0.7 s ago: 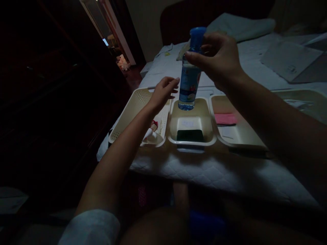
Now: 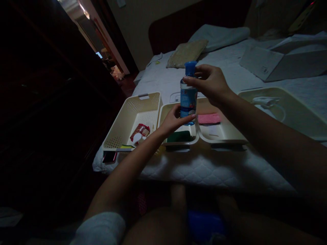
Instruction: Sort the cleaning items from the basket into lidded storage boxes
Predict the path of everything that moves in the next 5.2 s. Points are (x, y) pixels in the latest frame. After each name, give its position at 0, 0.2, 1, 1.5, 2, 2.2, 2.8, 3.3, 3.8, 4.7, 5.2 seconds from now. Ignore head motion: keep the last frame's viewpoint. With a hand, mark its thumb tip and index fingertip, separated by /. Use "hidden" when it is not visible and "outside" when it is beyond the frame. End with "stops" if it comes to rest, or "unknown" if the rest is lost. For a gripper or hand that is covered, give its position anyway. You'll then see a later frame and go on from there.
blue-capped clear bottle: (189, 95) (188, 95) (188, 99) (187, 99) (187, 97) (187, 100) (189, 106) (182, 106) (184, 106) (183, 106) (179, 111)
left hand: (198, 115)/(189, 107) (194, 113)/(190, 108) (193, 116)/(186, 112) (188, 117)/(182, 113) (191, 117)/(186, 109) (186, 119)/(189, 114) (193, 127)/(194, 119) (191, 123)/(187, 115) (190, 123)/(185, 117) (187, 122)/(184, 117) (183, 122)/(180, 119)
right hand: (182, 78)/(187, 75) (182, 76)/(186, 76) (191, 80)/(188, 83) (181, 90)/(188, 88) (184, 91)/(189, 83) (186, 91)/(185, 86) (188, 90)/(180, 88) (187, 88)/(185, 90) (181, 95)/(187, 92) (181, 97)/(187, 92) (178, 100)/(185, 94)

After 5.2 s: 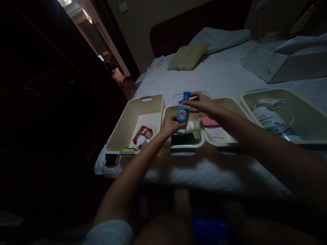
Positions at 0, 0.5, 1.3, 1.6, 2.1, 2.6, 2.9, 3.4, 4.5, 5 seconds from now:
blue-capped clear bottle: (183, 114) (182, 118) (192, 133) (193, 134) stops
red patterned canister with attached packet: (143, 135) (143, 135) (143, 135) (143, 135) (143, 135) (143, 135) (143, 135) (140, 141) (139, 128) (136, 109)
left hand: (188, 124)/(183, 121) (184, 128)/(179, 126) (197, 134)/(193, 136) (197, 133)/(189, 138) (178, 118)/(177, 123) (136, 116)/(138, 118) (135, 128)/(135, 128) (131, 130)/(133, 128) (129, 133)/(130, 130) (128, 130)/(128, 127)
right hand: (182, 103)/(189, 97) (188, 100)/(192, 95) (182, 110)/(182, 109) (181, 110)/(181, 110) (178, 109)/(175, 106) (153, 117)/(150, 110) (143, 123)/(141, 117) (136, 143)/(137, 131) (135, 131)/(143, 125) (134, 95)/(133, 104)

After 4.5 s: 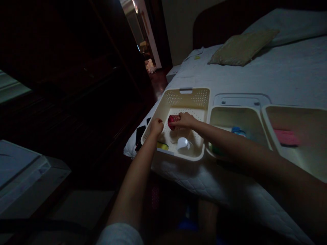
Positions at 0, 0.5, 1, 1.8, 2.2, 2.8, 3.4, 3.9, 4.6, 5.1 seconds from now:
red patterned canister with attached packet: (174, 122) (187, 101) (241, 98) (297, 108) (305, 116) (302, 122) (322, 131) (298, 119) (302, 122) (303, 122)
left hand: (162, 125)/(163, 122) (163, 121)/(163, 119) (192, 101)/(193, 99) (303, 110)/(275, 103) (324, 120)/(293, 111) (312, 122)/(300, 120) (323, 124)/(296, 119) (301, 126)/(281, 119) (284, 119)/(285, 124) (285, 118)/(295, 120)
right hand: (171, 125)/(179, 120) (192, 84)/(183, 95) (266, 72)/(237, 87) outside/(284, 95) unknown

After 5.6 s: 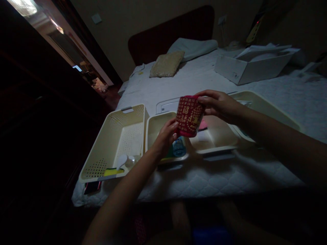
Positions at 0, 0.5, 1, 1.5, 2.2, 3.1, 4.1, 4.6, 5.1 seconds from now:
red patterned canister with attached packet: (190, 116) (187, 114) (198, 115) (207, 114) (210, 114) (209, 133) (211, 140) (213, 137) (213, 137)
left hand: (178, 122)/(181, 120) (180, 122)/(180, 121) (197, 124)/(190, 119) (203, 136)/(197, 122) (209, 147)/(206, 147) (210, 159)/(204, 158) (210, 159)/(201, 158) (205, 149)/(202, 150) (155, 127)/(155, 125)
right hand: (194, 100)/(194, 99) (194, 95)/(194, 100) (199, 108)/(197, 101) (209, 109)/(207, 98) (212, 112)/(210, 97) (213, 145)/(202, 128) (217, 150)/(203, 133) (197, 128)/(192, 120) (170, 125)/(166, 116)

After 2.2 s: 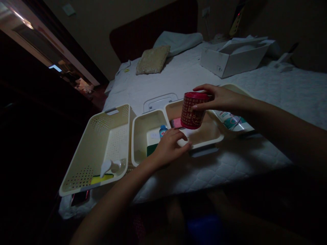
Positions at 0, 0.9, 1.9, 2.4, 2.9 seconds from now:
red patterned canister with attached packet: (194, 110) (195, 129) (198, 135) (199, 132) (199, 132)
left hand: (192, 144)/(190, 144) (194, 155)/(190, 155) (195, 155)/(187, 155) (190, 146)/(187, 147) (139, 128)/(140, 126)
right hand: (193, 108)/(191, 93) (198, 141)/(187, 124) (202, 145)/(189, 129) (182, 125)/(177, 117) (154, 124)/(151, 116)

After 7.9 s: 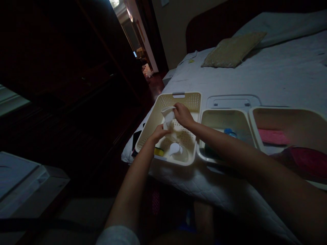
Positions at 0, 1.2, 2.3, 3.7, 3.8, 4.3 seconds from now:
off-white rubber gloves: (171, 121) (185, 93) (241, 112) (241, 114) (240, 114) (249, 113)
left hand: (171, 132)/(171, 127) (184, 97)/(181, 103) (234, 77)/(231, 89) (240, 92)/(231, 100) (240, 92)/(231, 99) (243, 90)/(229, 97)
right hand: (175, 109)/(172, 109) (187, 55)/(185, 55) (262, 84)/(254, 94) (262, 100)/(256, 92) (259, 104)/(254, 94) (267, 98)/(264, 93)

